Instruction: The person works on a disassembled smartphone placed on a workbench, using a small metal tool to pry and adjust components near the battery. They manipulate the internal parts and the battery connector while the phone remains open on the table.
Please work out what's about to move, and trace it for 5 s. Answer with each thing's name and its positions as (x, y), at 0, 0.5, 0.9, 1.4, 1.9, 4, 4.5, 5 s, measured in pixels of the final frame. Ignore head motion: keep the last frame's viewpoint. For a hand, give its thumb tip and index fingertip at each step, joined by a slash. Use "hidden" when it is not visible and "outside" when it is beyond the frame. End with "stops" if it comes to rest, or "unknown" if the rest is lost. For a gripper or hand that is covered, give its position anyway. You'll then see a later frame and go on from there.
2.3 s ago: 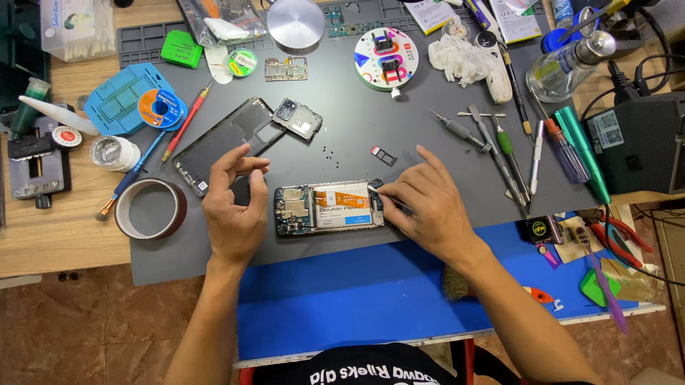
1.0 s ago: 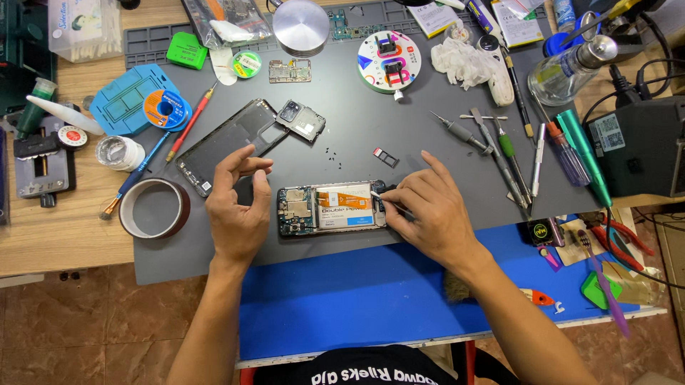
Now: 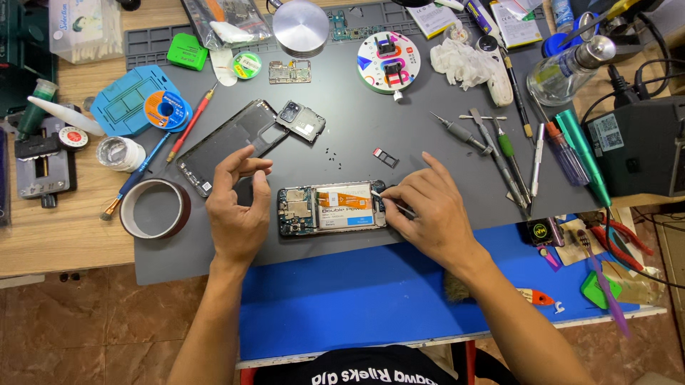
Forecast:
white cotton swab: (378, 195) (378, 193) (378, 195) (378, 194) (379, 193) (417, 165) (419, 166) (425, 166)
right hand: (387, 195)/(386, 193) (386, 192)/(384, 192) (385, 194)/(384, 194) (386, 193)/(386, 193) (387, 192)/(387, 191) (425, 166)/(422, 164) (427, 166)/(424, 165) (434, 167)/(431, 167)

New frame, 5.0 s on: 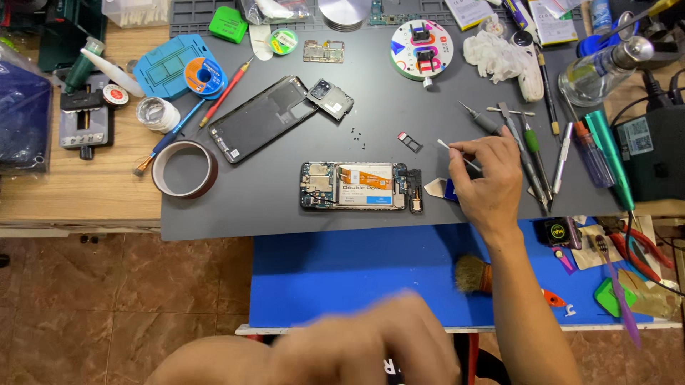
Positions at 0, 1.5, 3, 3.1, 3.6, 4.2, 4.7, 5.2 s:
left hand: outside (381, 187)/(387, 168) (383, 187)/(386, 170) (383, 187)/(386, 169) (382, 187)/(383, 171) (381, 187)/(383, 170) (383, 188)/(385, 172) (392, 183)/(393, 172)
right hand: (456, 151)/(454, 150) (455, 154)/(451, 148) (411, 166)/(400, 169) (411, 165)/(400, 170) (406, 165)/(399, 169) (409, 169)/(399, 170) (412, 175)/(397, 171) (441, 203)/(443, 178)

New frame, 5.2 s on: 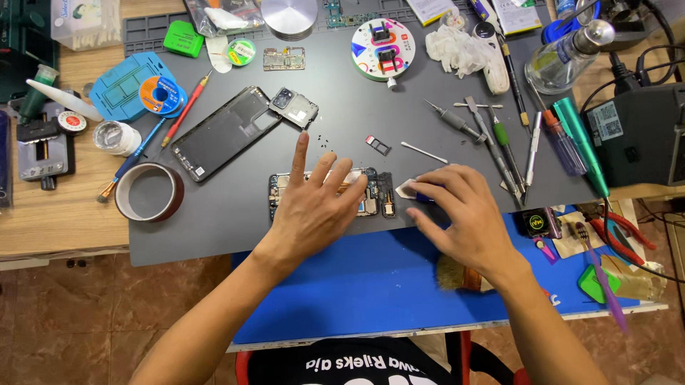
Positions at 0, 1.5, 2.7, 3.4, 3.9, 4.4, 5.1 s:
black phone speaker cover: (386, 195) (373, 192) stops
left hand: (361, 191)/(361, 179) (371, 214)/(366, 169) (357, 190)/(358, 177) (371, 218)/(373, 159) (373, 212)/(377, 159) (376, 215)/(377, 165) (368, 221)/(369, 193)
right hand: (411, 208)/(409, 182) (379, 220)/(371, 157) (376, 213)/(371, 155) (399, 189)/(415, 143) (407, 180)/(421, 143) (406, 180)/(416, 146) (383, 216)/(374, 207)

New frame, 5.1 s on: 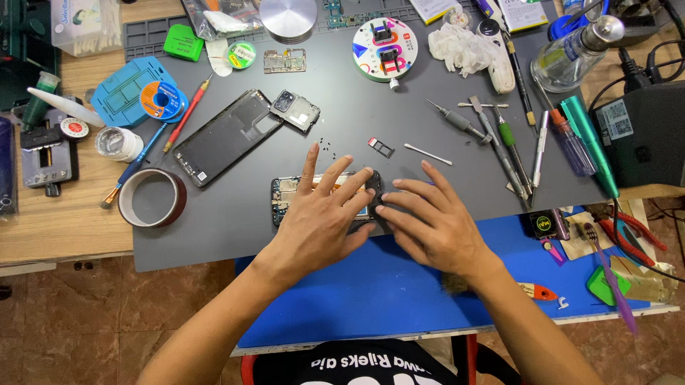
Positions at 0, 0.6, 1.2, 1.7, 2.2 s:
gray precision screwdriver: (459, 122) (459, 122) (456, 112) (423, 169) (391, 209)
left hand: (371, 226)/(372, 197) (296, 136)/(296, 131) (322, 149)/(317, 149) (321, 210)/(313, 192) (339, 216)/(333, 194)
right hand: (386, 221)/(377, 212) (471, 151)/(464, 144) (460, 127)/(471, 114) (437, 177)/(431, 162) (399, 210)/(394, 198)

